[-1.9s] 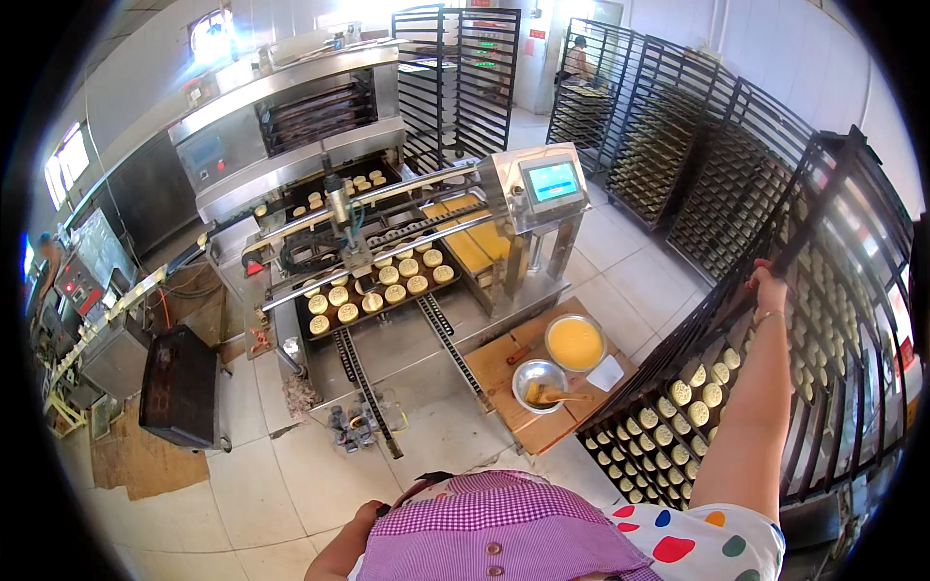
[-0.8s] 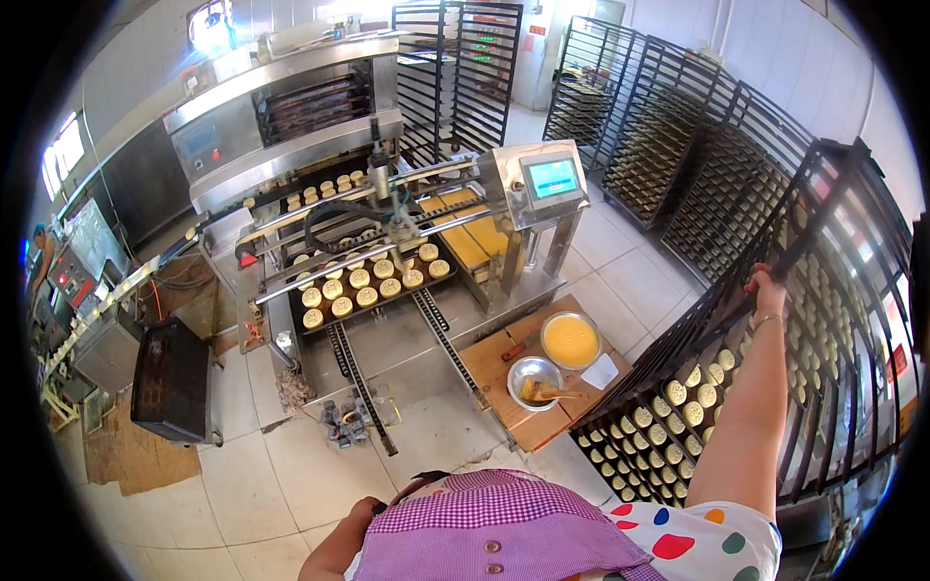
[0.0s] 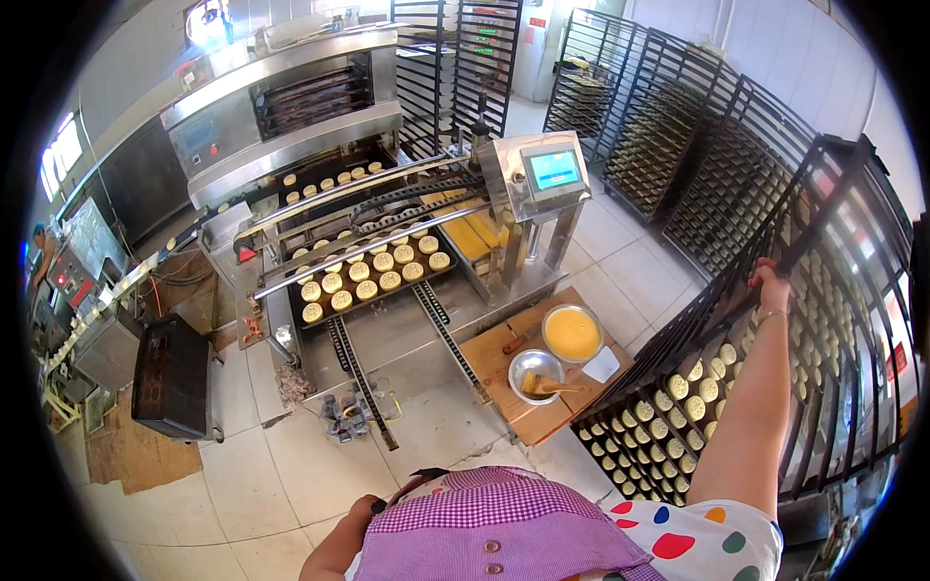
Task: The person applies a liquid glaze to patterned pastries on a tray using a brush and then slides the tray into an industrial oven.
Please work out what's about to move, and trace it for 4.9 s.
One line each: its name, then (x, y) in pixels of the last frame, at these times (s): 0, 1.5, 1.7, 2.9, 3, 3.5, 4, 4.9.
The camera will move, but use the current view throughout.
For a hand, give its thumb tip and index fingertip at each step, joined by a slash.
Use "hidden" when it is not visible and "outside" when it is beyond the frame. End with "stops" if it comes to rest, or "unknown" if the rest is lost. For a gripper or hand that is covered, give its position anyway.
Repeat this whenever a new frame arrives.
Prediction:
black baking tray of patterned pastries: (369, 264) (415, 357) (417, 358) (429, 369) (429, 369) (424, 376) (425, 391) (425, 391)
wooden-handled pastry brush: (548, 385) (552, 391) (556, 397) (604, 330) (603, 333) (580, 361) (445, 331) (382, 342)
left hand: (385, 506)/(383, 507) (424, 439)/(425, 442) (417, 439)/(419, 440) (403, 464)/(407, 467) (405, 463)/(406, 466) (411, 462)/(410, 465) (422, 486)/(424, 489) (384, 515)/(383, 516)
right hand: (762, 269)/(760, 260) (582, 396)/(594, 383) (582, 401)/(590, 399) (598, 338)/(603, 330) (595, 340)/(601, 332) (582, 368)/(584, 351) (436, 333)/(439, 319) (373, 347)/(376, 333)

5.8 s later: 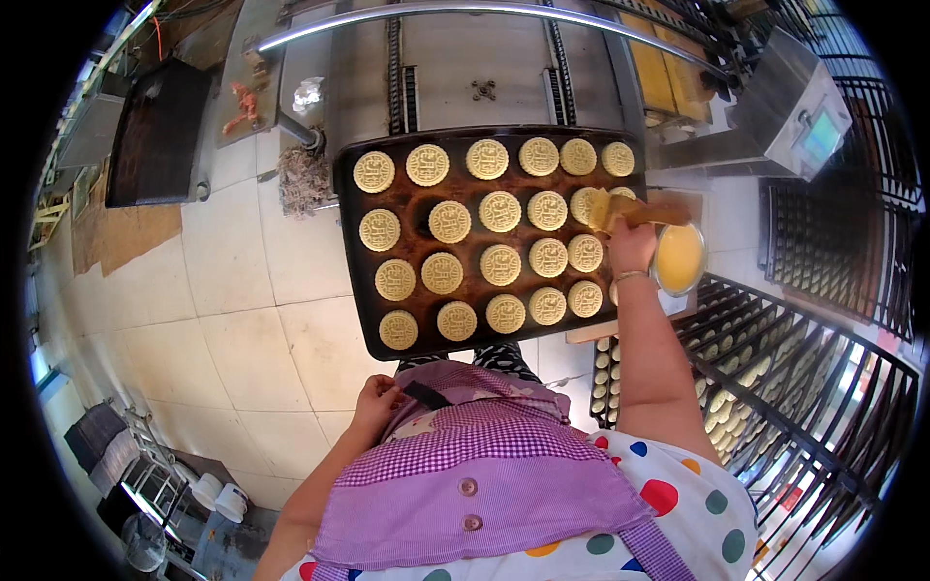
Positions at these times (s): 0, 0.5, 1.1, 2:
wooden-handled pastry brush: (632, 212) (655, 207) (707, 266) (673, 291)
left hand: (397, 389)/(393, 383) (432, 394)/(427, 387) (465, 403)/(459, 395) (464, 411)/(457, 400)
right hand: (613, 215)/(623, 207) (648, 210)/(655, 205) (697, 261)/(703, 256) (667, 295)/(684, 279)

